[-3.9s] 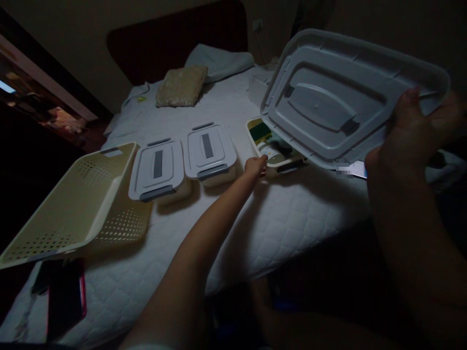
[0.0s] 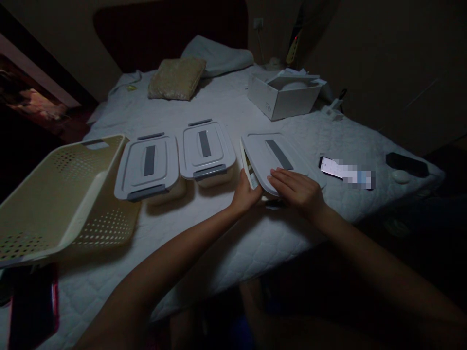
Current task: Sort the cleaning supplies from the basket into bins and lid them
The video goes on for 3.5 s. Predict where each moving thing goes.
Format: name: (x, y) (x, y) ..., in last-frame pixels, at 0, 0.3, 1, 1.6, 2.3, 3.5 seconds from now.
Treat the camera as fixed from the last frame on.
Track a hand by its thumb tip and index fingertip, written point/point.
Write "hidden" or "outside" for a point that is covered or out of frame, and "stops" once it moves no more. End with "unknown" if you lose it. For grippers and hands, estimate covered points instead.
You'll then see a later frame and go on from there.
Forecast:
white lid with gray handle: (279, 160) (278, 162) (274, 160) (274, 159) (272, 145) (269, 162)
left hand: (269, 179)/(255, 166) (249, 170)/(255, 165) (269, 200)/(258, 169) (265, 191)/(255, 170) (287, 199)/(284, 198) (253, 188)/(246, 188)
right hand: (277, 185)/(269, 181) (266, 194)/(265, 180) (260, 191)/(259, 180) (270, 185)/(262, 175) (278, 171)/(275, 162) (257, 199)/(254, 186)

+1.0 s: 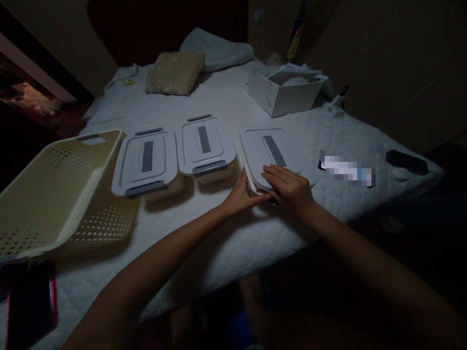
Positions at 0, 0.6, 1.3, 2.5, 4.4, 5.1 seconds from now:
white lid with gray handle: (276, 157) (275, 155) (274, 141) (271, 159) (282, 172) (281, 171)
cream plastic bin of cleaning supplies: (272, 177) (270, 177) (269, 168) (269, 179) (281, 191) (282, 193)
left hand: (270, 197)/(259, 166) (266, 187)/(255, 167) (289, 196)/(285, 194) (254, 184)/(247, 185) (255, 170)/(258, 183) (259, 175)/(248, 185)
right hand: (261, 187)/(260, 176) (271, 182)/(263, 172) (280, 167)/(277, 158) (258, 196)/(255, 182) unknown

